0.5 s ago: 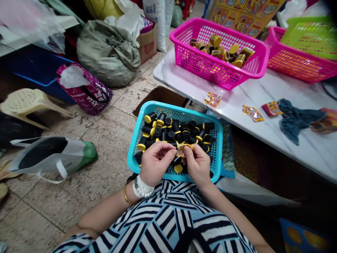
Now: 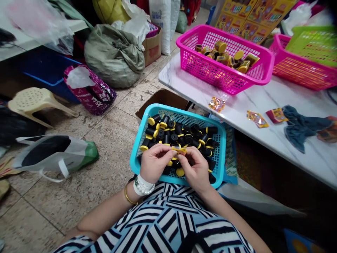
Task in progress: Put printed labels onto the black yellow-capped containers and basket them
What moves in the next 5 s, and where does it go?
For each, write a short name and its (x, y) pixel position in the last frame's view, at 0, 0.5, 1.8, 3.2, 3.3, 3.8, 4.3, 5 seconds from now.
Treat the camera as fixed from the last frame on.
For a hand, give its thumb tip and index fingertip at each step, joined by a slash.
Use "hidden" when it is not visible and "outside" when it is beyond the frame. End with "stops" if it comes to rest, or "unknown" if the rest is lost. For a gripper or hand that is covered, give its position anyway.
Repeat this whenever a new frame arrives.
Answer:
orange printed label sleeve: (181, 150) (163, 142) (187, 143) (192, 143) (193, 144) (191, 143) (188, 149) (189, 152)
black yellow-capped container: hidden hidden (193, 154) (203, 147) (203, 148) (195, 147) (191, 150) (191, 153)
left hand: (176, 152)/(176, 152) (162, 137)/(160, 142) (192, 142)/(187, 142) (187, 139)/(186, 137) (191, 142)/(189, 136) (200, 143)/(195, 137) (199, 153)/(198, 148) (194, 156)/(198, 149)
right hand: (179, 155)/(179, 157) (174, 139)/(170, 133) (184, 158)/(181, 153) (197, 152)/(208, 144) (196, 153)/(206, 144) (198, 154)/(201, 141) (196, 157)/(196, 145) (194, 155)/(194, 148)

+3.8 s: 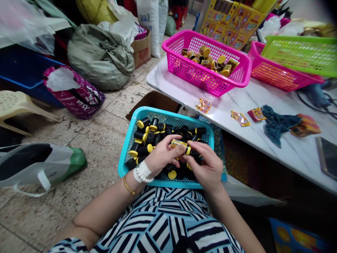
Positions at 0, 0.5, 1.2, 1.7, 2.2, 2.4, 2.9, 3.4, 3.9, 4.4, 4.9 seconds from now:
orange printed label sleeve: (179, 145) (177, 152) (178, 155) (180, 157) (178, 159) (178, 158) (177, 156) (178, 156) (178, 153) (180, 149) (177, 150)
black yellow-capped container: (184, 149) (180, 152) (181, 156) (182, 160) (180, 162) (180, 162) (179, 160) (178, 159) (179, 156) (182, 152) (180, 151)
left hand: (187, 145)/(184, 139) (187, 155)/(187, 150) (182, 159)/(186, 151) (181, 152)/(180, 154) (182, 152)/(180, 163) (181, 151)/(184, 160) (183, 150)/(181, 160) (182, 149)/(178, 161) (180, 146)/(178, 155) (186, 146)/(179, 152) (183, 151)/(182, 148)
right hand: (187, 156)/(188, 143) (185, 159)/(184, 148) (183, 157)/(183, 150) (185, 167)/(189, 160) (183, 166)/(184, 159) (184, 165)/(185, 166) (182, 165)/(182, 159) (183, 165)/(181, 161) (183, 164)/(185, 159) (180, 159)/(186, 151) (182, 160)/(186, 149)

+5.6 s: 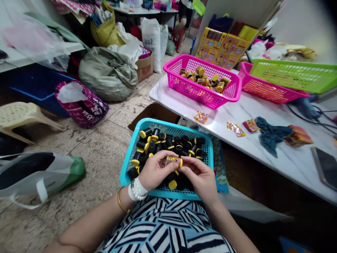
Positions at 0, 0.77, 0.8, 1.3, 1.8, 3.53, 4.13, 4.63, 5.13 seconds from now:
orange printed label sleeve: (173, 162) (214, 64) (212, 65) hidden hidden hidden hidden hidden hidden
black yellow-capped container: (176, 163) (214, 66) (212, 68) hidden hidden hidden hidden hidden hidden
orange printed label sleeve: hidden hidden hidden hidden hidden (174, 175) (183, 165) (179, 166) (167, 167)
left hand: (180, 165)/(180, 157) (165, 166)/(166, 163) (164, 168)/(165, 165) (162, 155)/(164, 156) (138, 146)/(133, 139) (174, 164)/(171, 171) (178, 172)/(181, 175) (173, 167)/(174, 169) (166, 170)/(166, 168)
right hand: (181, 168)/(181, 160) (208, 85)/(208, 83) (206, 84)/(206, 83) (178, 158)/(178, 147) (243, 151)/(240, 148) unknown

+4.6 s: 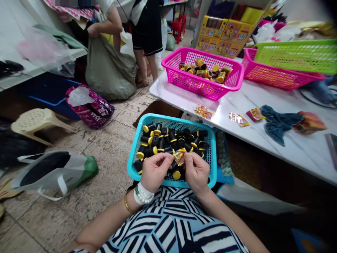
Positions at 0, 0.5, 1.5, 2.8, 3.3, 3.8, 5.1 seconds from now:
orange printed label sleeve: (180, 157) (169, 158) (168, 150) hidden hidden (188, 170) (205, 179)
black yellow-capped container: hidden hidden (185, 147) hidden hidden (194, 173) (210, 182)
left hand: (173, 157)/(175, 160) (168, 160)/(167, 159) (166, 147)/(168, 149) unknown
right hand: (186, 156)/(182, 164) (169, 163)/(171, 171) (185, 150)/(184, 143) unknown

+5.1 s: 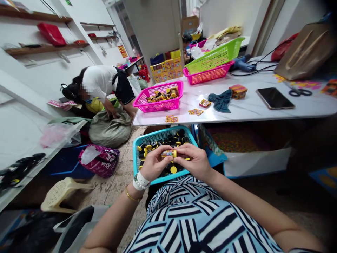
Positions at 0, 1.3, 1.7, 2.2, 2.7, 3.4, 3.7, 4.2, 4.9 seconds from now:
orange printed label sleeve: (167, 154) (167, 157) (167, 160) (165, 163) (156, 100) hidden hidden hidden hidden
black yellow-capped container: (171, 154) (169, 158) (169, 162) (167, 165) (157, 102) hidden hidden hidden hidden
left hand: (174, 157)/(174, 150) (168, 153)/(171, 150) (166, 158)/(171, 160) (164, 156)/(168, 165) (155, 153)/(164, 153) (159, 161)/(163, 161) (154, 158)/(159, 160) (156, 156)/(161, 159) (157, 145)/(163, 148)
right hand: (175, 158)/(172, 151) (173, 161)/(169, 154) (172, 162)/(173, 161) (170, 163)/(165, 160) (160, 107)/(158, 103) (160, 153)/(162, 148) (161, 129)/(162, 127) (174, 123)/(173, 119) (171, 120)/(171, 124)

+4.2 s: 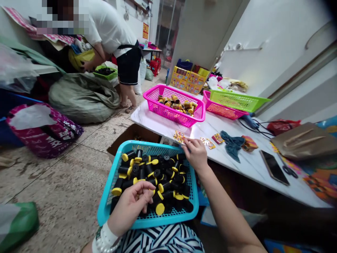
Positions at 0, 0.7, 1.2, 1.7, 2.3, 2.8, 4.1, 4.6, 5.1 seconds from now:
orange printed label sleeve: (182, 138) (187, 140) (161, 182) (162, 176) (156, 178) (151, 175) (153, 172) (156, 170) (158, 168)
left hand: (157, 188)/(156, 189) (166, 173)/(164, 175) (164, 180)/(163, 174) (156, 183)/(158, 186) (154, 182)/(154, 181) (149, 182)/(149, 180) (154, 168)/(153, 172) unknown
right hand: (184, 144)/(183, 138) (190, 144)/(187, 147) (166, 181)/(166, 170) (166, 170)/(166, 180) (156, 186)/(154, 186) (157, 176)/(156, 179) (166, 172)/(165, 168) unknown

